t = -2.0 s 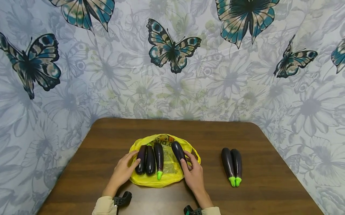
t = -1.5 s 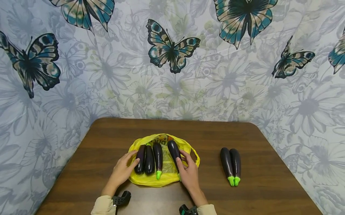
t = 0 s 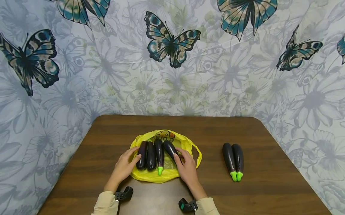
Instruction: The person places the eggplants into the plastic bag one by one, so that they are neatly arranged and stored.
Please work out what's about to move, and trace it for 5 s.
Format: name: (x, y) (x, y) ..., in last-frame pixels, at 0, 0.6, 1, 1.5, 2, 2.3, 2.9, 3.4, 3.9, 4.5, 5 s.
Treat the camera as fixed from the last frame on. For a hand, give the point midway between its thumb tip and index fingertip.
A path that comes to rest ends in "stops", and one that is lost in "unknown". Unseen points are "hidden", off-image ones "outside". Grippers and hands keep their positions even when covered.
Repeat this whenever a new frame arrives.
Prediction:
right hand: (174, 153) (173, 154) (173, 154) (172, 154) (171, 155) (171, 156) (172, 155) (174, 155) (179, 154) (184, 153) (188, 152)

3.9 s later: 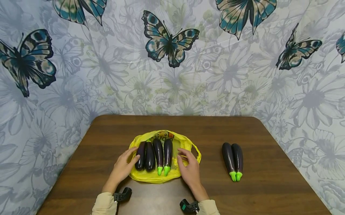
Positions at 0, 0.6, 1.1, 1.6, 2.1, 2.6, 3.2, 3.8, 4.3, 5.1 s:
right hand: (177, 154) (183, 154) (187, 153) (192, 151) (196, 150) (201, 149) (205, 149) (206, 149) (204, 149) (201, 151)

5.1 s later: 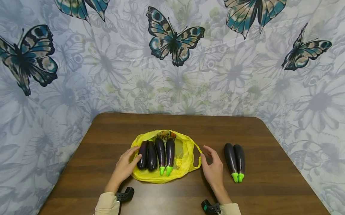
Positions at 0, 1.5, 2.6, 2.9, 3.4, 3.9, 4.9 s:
right hand: (203, 152) (213, 158) (225, 155) (226, 156) (225, 158) (227, 159) (224, 160)

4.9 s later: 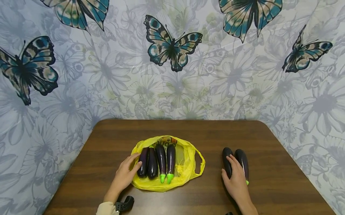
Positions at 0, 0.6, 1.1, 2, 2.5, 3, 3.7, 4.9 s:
dark purple eggplant with green stem: (229, 164) (226, 163) (226, 163) (224, 162) (221, 160) (218, 160) (214, 160) (205, 162)
right hand: (225, 165) (224, 166) (225, 166) (224, 165) (223, 164) (220, 164) (217, 164) (208, 167)

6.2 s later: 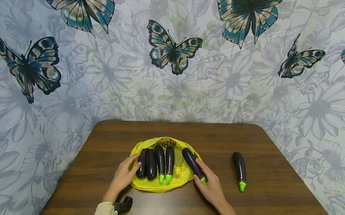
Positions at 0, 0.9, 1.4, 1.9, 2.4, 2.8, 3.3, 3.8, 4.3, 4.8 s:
dark purple eggplant with green stem: (193, 164) (185, 161) (183, 158) (180, 159) (178, 160) (177, 161) stops
right hand: (195, 169) (188, 165) (185, 161) (181, 164) (179, 167) (178, 169) (178, 170) (179, 169) (182, 168) (186, 167)

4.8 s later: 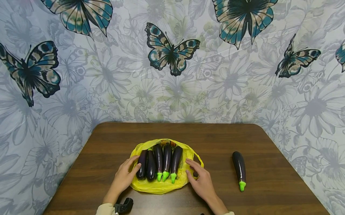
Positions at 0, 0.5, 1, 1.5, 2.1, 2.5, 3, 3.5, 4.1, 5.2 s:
right hand: (186, 168) (192, 166) (199, 162) (203, 161) (212, 159) (217, 157) (227, 156) (234, 156) (239, 159) (239, 160)

